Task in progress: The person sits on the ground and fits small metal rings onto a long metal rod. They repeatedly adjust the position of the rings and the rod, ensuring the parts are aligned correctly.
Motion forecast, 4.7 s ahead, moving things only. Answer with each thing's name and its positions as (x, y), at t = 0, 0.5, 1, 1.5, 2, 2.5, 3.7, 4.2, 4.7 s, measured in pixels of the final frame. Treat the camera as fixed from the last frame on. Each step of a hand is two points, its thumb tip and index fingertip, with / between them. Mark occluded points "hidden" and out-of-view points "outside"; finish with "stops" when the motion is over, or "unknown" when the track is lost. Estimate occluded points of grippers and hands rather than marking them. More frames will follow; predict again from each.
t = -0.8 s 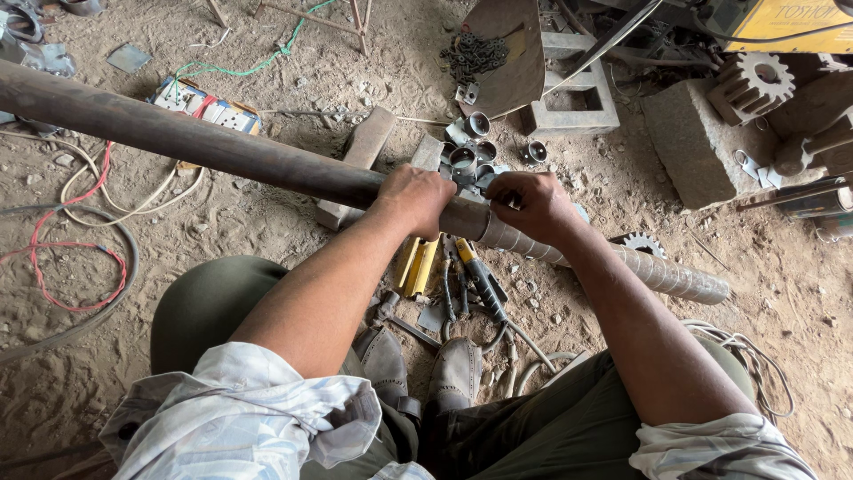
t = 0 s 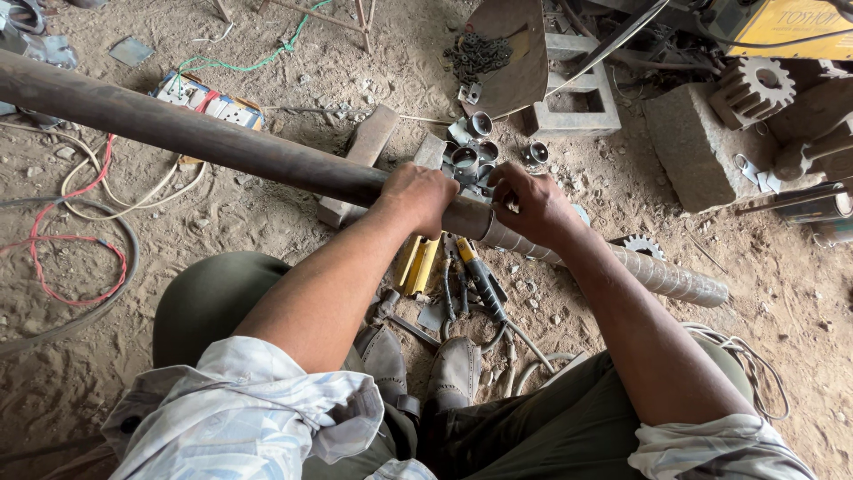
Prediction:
small metal ring: (505, 197) (504, 198) (504, 197) (501, 186) (508, 178) (488, 178) (480, 166) (495, 160) (483, 124)
left hand: (427, 225)/(438, 200) (426, 223)/(435, 201) (423, 221)/(431, 202) (425, 199)/(436, 192) (427, 237)/(442, 194) (483, 189)/(478, 176) (478, 164)/(473, 163) (497, 156)/(492, 152) (477, 144)/(503, 108)
right hand: (496, 201)/(492, 183) (497, 199)/(491, 180) (495, 200)/(488, 176) (493, 191)/(490, 163) (502, 188)/(503, 158) (496, 186)/(496, 158) (489, 173)/(488, 170) (505, 160)/(499, 163) (686, 153)/(695, 120)

